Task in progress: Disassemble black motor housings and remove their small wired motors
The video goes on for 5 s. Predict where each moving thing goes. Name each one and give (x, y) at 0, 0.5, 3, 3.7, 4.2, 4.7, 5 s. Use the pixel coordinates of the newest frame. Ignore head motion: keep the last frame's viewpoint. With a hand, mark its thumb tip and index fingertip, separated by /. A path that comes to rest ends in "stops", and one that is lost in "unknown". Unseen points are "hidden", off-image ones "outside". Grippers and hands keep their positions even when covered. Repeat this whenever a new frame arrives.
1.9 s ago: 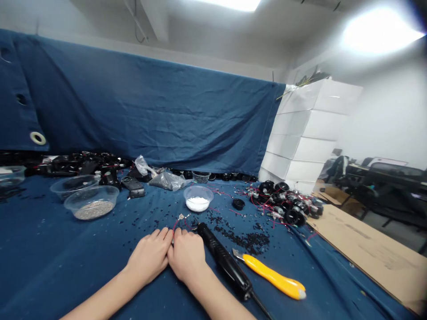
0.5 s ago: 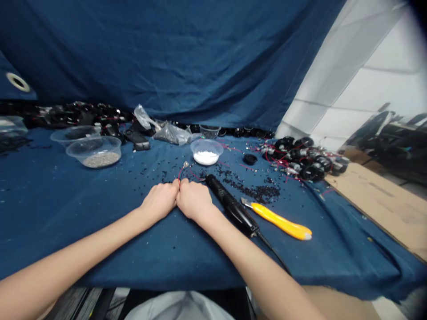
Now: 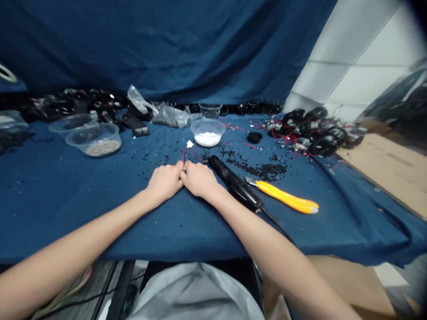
small silver motor with red and black wires: (183, 168) (187, 163) (226, 161) (195, 165) stops
round black motor housing: (254, 137) (254, 137) (184, 170) (180, 170) (182, 171) (181, 168) (182, 166)
left hand: (181, 176)/(180, 171) (183, 169)/(181, 174) (181, 163)/(182, 165) (180, 160)/(182, 166) (183, 162)/(183, 165) (183, 161)/(183, 163) (184, 162)/(183, 160)
right hand: (181, 170)/(185, 172) (184, 151)/(186, 169) (217, 156)/(206, 166) (188, 166)/(192, 165) (184, 170)/(189, 169) (187, 170)/(190, 165) (188, 167)/(192, 163)

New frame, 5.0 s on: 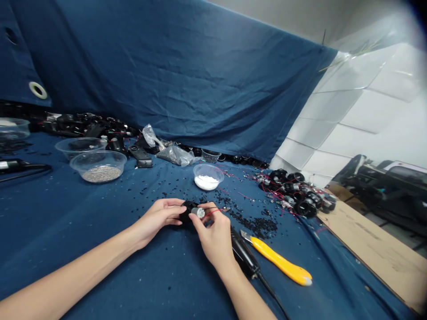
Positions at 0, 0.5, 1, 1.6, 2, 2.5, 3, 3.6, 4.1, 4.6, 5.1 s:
round black motor housing: (187, 212) (189, 208) (184, 219) (197, 221) (181, 224) (183, 233) (183, 235) (183, 241) (182, 237) (186, 231) (184, 225)
left hand: (190, 207)/(187, 203) (193, 208)/(194, 201) (196, 226)/(196, 201) (209, 242)/(208, 203) (198, 239)/(194, 211) (199, 255)/(197, 221) (197, 255)/(194, 221) (198, 266)/(196, 228) (195, 260)/(196, 222) (189, 243)/(200, 206) (197, 239)/(194, 212)
right hand: (192, 213)/(196, 209) (204, 201)/(203, 207) (197, 205)/(199, 213) (201, 206)/(196, 216) (192, 227)/(188, 217) (184, 240)/(176, 224) (186, 240)/(180, 226) (180, 251)/(175, 222) (180, 248)/(177, 219) (181, 239)/(176, 218) (226, 205)/(223, 198)

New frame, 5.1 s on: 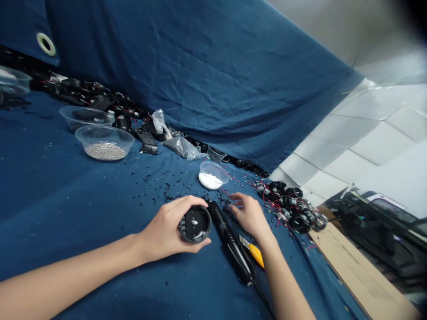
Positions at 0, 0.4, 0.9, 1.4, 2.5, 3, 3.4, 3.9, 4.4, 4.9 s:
round black motor housing: (195, 224) (193, 223) (195, 225) (197, 228) (196, 229) (196, 229) (200, 236) (201, 239) (201, 242) (202, 245)
left hand: (206, 241)/(207, 212) (202, 236)/(205, 212) (202, 240)/(207, 217) (203, 244)/(208, 220) (202, 245)/(207, 220) (202, 246)/(208, 221) (207, 251)/(217, 226) unknown
right hand: (230, 208)/(227, 201) (224, 208)/(225, 209) (211, 193)/(214, 194) (207, 191)/(206, 190) (208, 191)/(206, 190) (206, 190)/(205, 193) stops

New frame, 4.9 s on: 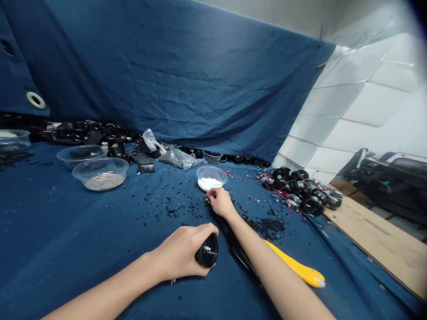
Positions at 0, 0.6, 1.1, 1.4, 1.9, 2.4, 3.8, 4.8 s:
round black motor housing: (207, 251) (208, 252) (208, 253) (208, 253) (208, 253) (199, 230) (187, 211) (193, 222)
black electric screwdriver: (234, 244) (234, 244) (234, 244) (234, 244) (234, 244) (241, 248) (261, 269) (293, 280)
left hand: (208, 265)/(217, 242) (209, 268)/(218, 245) (209, 268)/(218, 244) (210, 268)/(219, 245) (210, 269)/(219, 244) (206, 244)/(209, 220) (197, 214)/(193, 199) (196, 225)/(204, 213)
right hand: (205, 195)/(206, 198) (206, 193)/(207, 198) (204, 195)/(207, 198) (204, 194)/(208, 197) (203, 194)/(207, 196) (210, 197)/(211, 193) (248, 284)/(240, 269) (270, 302)/(244, 257)

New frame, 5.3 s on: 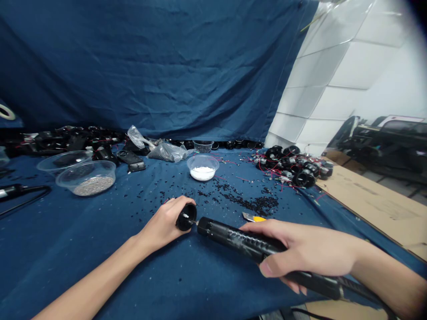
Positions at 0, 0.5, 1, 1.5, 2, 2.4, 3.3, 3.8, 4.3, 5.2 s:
round black motor housing: (187, 216) (188, 218) (187, 218) (182, 206) (179, 202) (175, 198) stops
black electric screwdriver: (262, 251) (262, 251) (257, 248) (257, 255) (239, 256) stops
left hand: (189, 219)/(195, 208) (188, 219)/(196, 211) (185, 222)/(196, 212) (184, 212)/(190, 200) (184, 208)/(185, 195) (180, 203)/(181, 191) (182, 204)/(182, 191) (183, 204)/(182, 192) (183, 203)/(182, 191) (187, 203)/(181, 189)
right hand: (261, 273)/(238, 236) (261, 279)/(239, 236) (258, 276)/(233, 230) (267, 283)/(245, 235) (214, 215)/(209, 213) (193, 207)/(191, 206) (195, 205)/(193, 207) (194, 208)/(185, 205) (189, 218)/(186, 218) (187, 230)/(186, 234)

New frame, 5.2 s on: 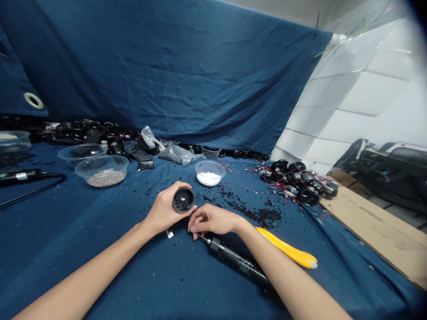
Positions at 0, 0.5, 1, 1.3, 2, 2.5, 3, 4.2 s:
left hand: (195, 205)/(191, 190) (199, 212)/(194, 194) (198, 211)/(193, 193) stops
right hand: (192, 231)/(191, 235) (194, 233)/(192, 236) (193, 235)/(190, 239) (193, 234)/(192, 238) (205, 229)/(195, 235) (206, 230)/(196, 237) (205, 231)/(194, 233) (201, 233)/(191, 230)

